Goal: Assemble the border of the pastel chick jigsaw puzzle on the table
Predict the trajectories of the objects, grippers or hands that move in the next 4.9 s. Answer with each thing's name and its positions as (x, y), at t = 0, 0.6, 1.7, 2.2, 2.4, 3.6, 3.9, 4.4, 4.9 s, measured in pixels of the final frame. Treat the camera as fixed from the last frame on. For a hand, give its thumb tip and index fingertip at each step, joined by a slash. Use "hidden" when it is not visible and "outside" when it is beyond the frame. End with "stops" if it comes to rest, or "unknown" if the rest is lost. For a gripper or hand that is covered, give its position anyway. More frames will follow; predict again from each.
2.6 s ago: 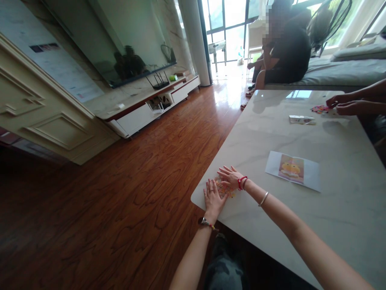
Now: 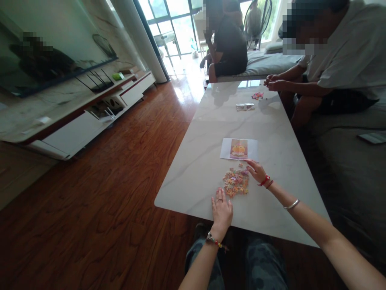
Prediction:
pile of pastel jigsaw pieces: (236, 182) (236, 182) (237, 179) (236, 174) (237, 174) (236, 173) (236, 173) (236, 172) (237, 176)
left hand: (228, 202)/(224, 190) (225, 198)/(222, 184) (234, 192)/(234, 179) (234, 184)/(234, 173) (232, 184)/(233, 171) (234, 187)/(234, 174) (235, 184)/(235, 172) (235, 181)/(234, 169) (230, 170)/(232, 168)
right hand: (247, 167)/(243, 160) (245, 178)/(244, 170) (239, 191)/(236, 179) (239, 186)/(238, 173) (239, 186)/(238, 173) (240, 188)/(239, 175) (241, 183)/(240, 170) (241, 179)/(243, 167) (241, 170)/(240, 170)

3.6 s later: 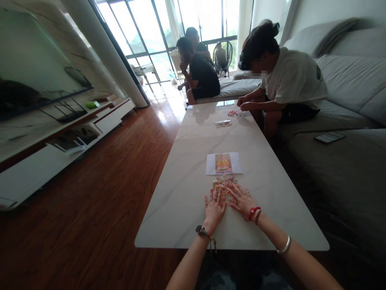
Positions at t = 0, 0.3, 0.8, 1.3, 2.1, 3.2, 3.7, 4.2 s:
left hand: (224, 204)/(222, 190) (225, 201)/(223, 188) (224, 197)/(222, 185) (217, 187)/(220, 184) (219, 184)/(222, 183) (213, 184)/(213, 180) (216, 179)/(217, 178) (216, 181)/(216, 181)
right hand: (230, 204)/(227, 190) (230, 198)/(228, 185) (230, 194)/(230, 182) (228, 185)/(228, 185) (225, 184)/(222, 184) (233, 181)/(231, 180) (228, 179)/(226, 180) (227, 180)/(226, 180)

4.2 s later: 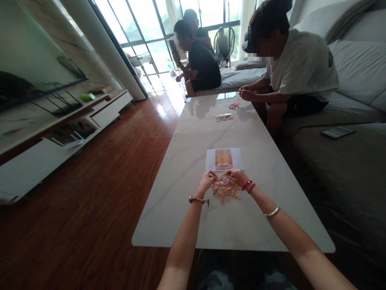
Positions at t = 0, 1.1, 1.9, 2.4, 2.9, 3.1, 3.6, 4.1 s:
small joined jigsaw edge pieces: (215, 176) (221, 211) (222, 210) stops
left hand: (216, 178)/(216, 178) (218, 211)/(217, 210) (218, 210)/(218, 209) (219, 208)/(219, 205) (217, 171)/(217, 168) (216, 174)/(217, 170) (212, 179)/(214, 177) (215, 178)/(216, 177)
right hand: (228, 177)/(227, 177) (227, 212)/(227, 213) (228, 214)/(227, 217) (231, 174)/(229, 173) (229, 171)/(227, 170) (227, 172)/(225, 172) (226, 172)/(225, 171) (220, 177)/(218, 177)

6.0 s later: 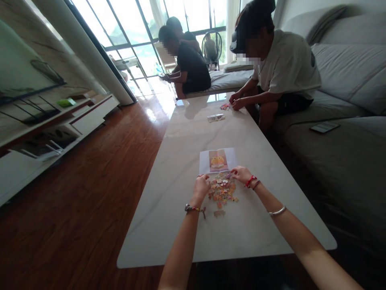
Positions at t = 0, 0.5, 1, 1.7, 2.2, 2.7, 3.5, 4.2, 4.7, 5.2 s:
pastel jigsaw edge piece: hidden hidden hidden hidden hidden hidden (218, 176) (223, 179) (226, 207) (226, 209)
left hand: (209, 181)/(209, 179) (217, 181)/(220, 181) (213, 180)/(214, 180) (216, 174)/(218, 173) (213, 176)/(214, 175) (216, 214)/(217, 210) (220, 228)/(224, 215) (219, 228)/(223, 215) (223, 228)/(226, 215) (222, 227)/(225, 214)
right hand: (233, 177)/(231, 174) (232, 179)/(230, 176) (227, 180)/(225, 178) (226, 180)/(226, 181) (225, 177)/(226, 177) (219, 175)/(220, 174) (218, 176)/(219, 177) (223, 179)/(221, 179) (230, 209)/(223, 207) (226, 213)/(220, 205)

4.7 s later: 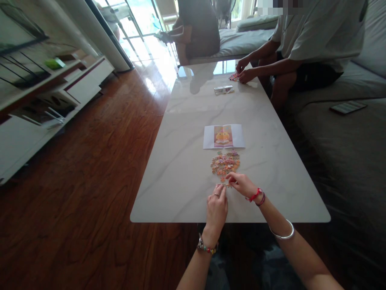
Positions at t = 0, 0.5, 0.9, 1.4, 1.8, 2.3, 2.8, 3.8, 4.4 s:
left hand: (224, 198)/(227, 188) (223, 198)/(227, 187) (223, 198)/(227, 186) (224, 197)/(227, 185) (222, 198)/(228, 187) (220, 184)/(226, 183) (214, 151)/(217, 149) (218, 152)/(219, 148) (221, 158)/(222, 156)
right hand: (232, 183)/(225, 181) (228, 186)/(223, 179) (230, 187)/(225, 185) (228, 187)/(225, 188) (232, 193)/(225, 186) (234, 173)/(228, 171) (226, 153)/(224, 152) (229, 154)/(228, 154) (235, 163)/(235, 164)

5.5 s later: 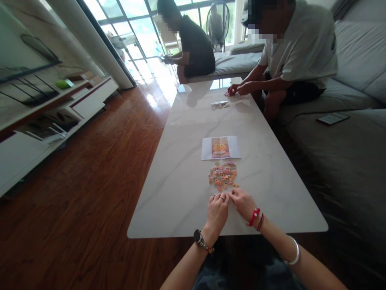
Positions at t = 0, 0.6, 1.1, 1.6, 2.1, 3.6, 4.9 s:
left hand: (226, 203)/(230, 198) (215, 158)/(217, 158) (217, 159)/(219, 159) (219, 161)/(222, 161) (219, 163)/(223, 162) (216, 166)/(219, 165) (220, 193)/(223, 188)
right hand: (231, 198)/(229, 199) (229, 160)/(225, 160) (223, 164)/(221, 165) (222, 161)/(221, 160) (223, 163)/(222, 162) (232, 166)/(230, 164) (229, 180)/(229, 180)

